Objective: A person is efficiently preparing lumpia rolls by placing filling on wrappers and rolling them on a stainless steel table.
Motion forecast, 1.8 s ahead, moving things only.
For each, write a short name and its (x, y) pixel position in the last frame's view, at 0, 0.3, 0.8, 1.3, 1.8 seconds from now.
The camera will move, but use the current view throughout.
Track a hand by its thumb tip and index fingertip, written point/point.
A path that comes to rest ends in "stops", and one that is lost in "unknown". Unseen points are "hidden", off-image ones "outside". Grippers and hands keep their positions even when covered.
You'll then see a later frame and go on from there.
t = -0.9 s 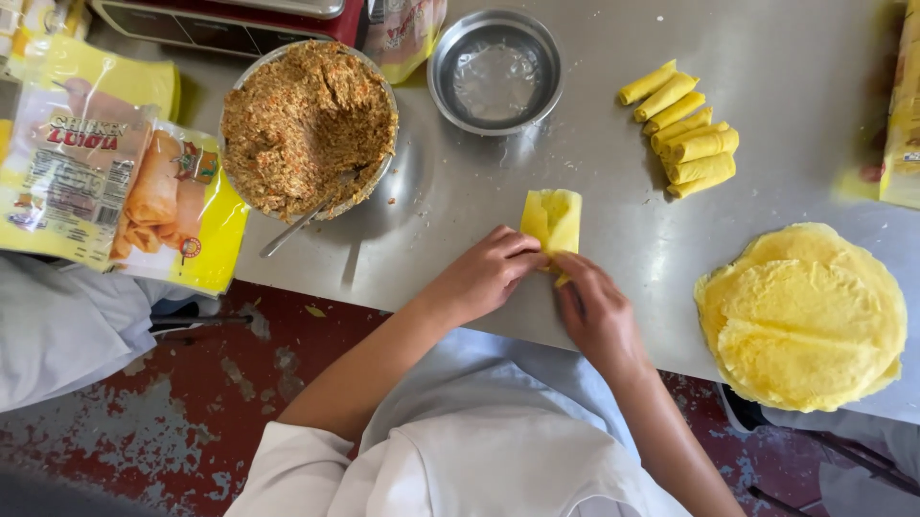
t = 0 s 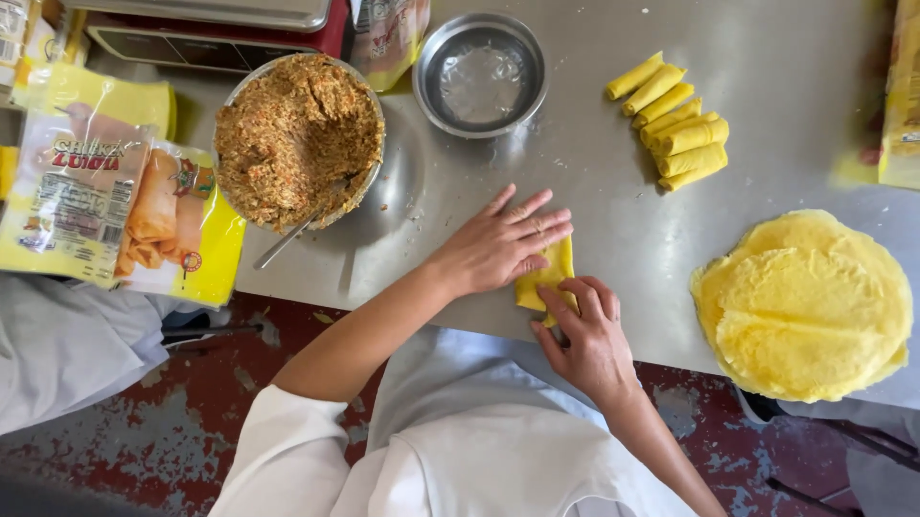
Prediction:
yellow lumpia wrapper with filling: (546, 276) (546, 268) (542, 259) (542, 248) (547, 253)
left hand: (549, 266)/(568, 229) (527, 312)/(545, 284) (524, 293)/(545, 261) (523, 267)/(523, 257) (510, 254)/(525, 239)
right hand: (535, 326)/(543, 291) (572, 317)/(570, 277) (569, 291)/(565, 270) (578, 270)/(561, 256) (566, 262)/(564, 226)

